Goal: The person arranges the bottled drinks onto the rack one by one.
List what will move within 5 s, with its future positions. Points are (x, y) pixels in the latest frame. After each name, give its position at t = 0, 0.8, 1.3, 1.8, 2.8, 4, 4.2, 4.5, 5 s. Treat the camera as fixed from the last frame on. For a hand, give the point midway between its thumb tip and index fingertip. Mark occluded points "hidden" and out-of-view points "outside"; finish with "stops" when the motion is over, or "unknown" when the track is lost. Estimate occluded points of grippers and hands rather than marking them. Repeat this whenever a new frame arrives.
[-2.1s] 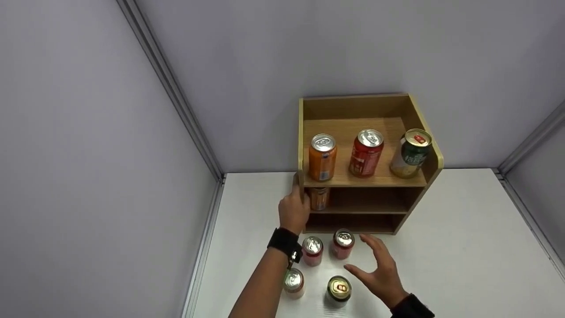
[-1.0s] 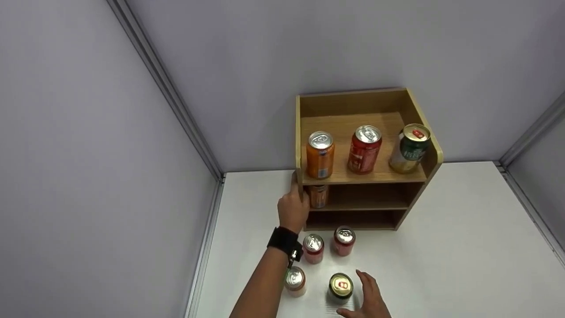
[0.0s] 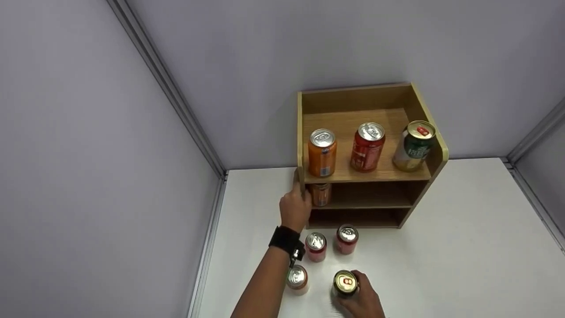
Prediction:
green and gold can: (344, 286) (360, 263) (368, 233) (371, 215) (364, 196) stops
right hand: (343, 282) (360, 257) (366, 230) (370, 211) (364, 194) (362, 186) (362, 185) (362, 186) (367, 194)

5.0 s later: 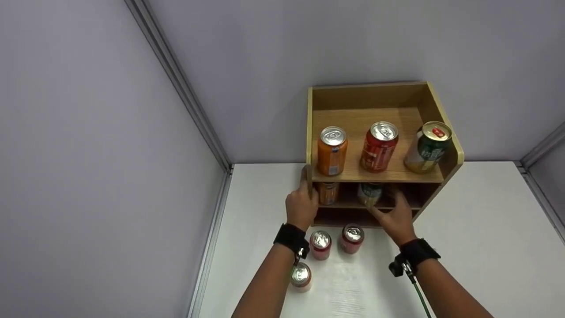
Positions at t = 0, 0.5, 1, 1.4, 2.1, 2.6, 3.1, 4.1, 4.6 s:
red cola can: (351, 238) (351, 238) (351, 238) (351, 238) (351, 238) (352, 238) (354, 239) (387, 241) (402, 218)
right hand: (375, 195) (376, 202) (370, 218) (365, 228) (358, 237) (351, 235) (353, 237) (382, 238) (396, 215)

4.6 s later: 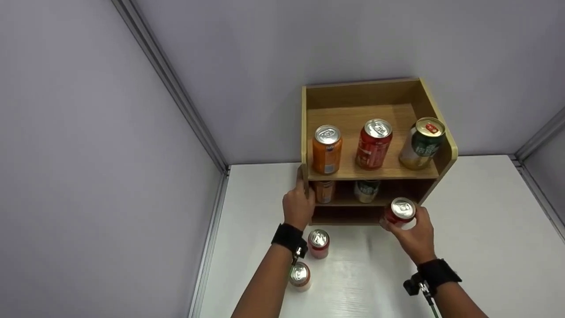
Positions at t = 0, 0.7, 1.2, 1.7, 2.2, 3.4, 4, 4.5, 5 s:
red cola can: (398, 215) (403, 198) (404, 196) (403, 193) stops
right hand: (393, 212) (401, 195) (402, 191) (399, 190) (400, 189) (416, 195) (414, 199) (417, 193) (417, 193)

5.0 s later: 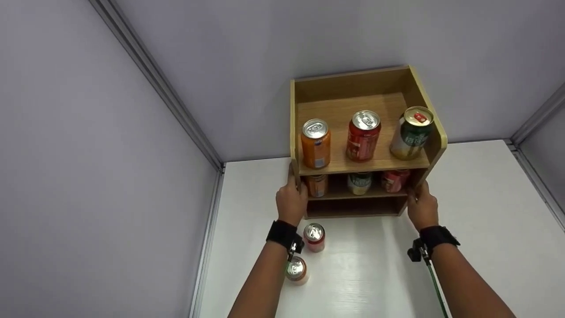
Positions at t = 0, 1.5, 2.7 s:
orange soda can: (297, 271) (299, 270) (328, 262)
left hand: (301, 178) (300, 265) (330, 256)

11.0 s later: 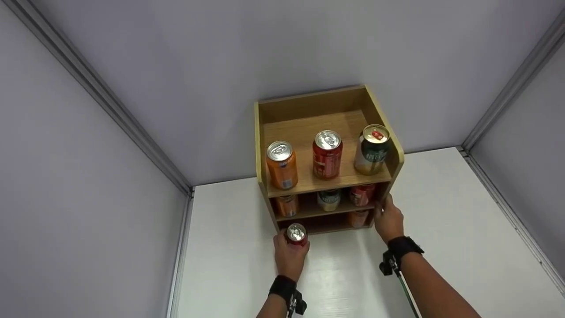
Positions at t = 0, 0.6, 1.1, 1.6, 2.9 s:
red cola can: (297, 237) (298, 228) (304, 227) (303, 224) hidden
left hand: (300, 233) (300, 224) (303, 220) (302, 215) unknown

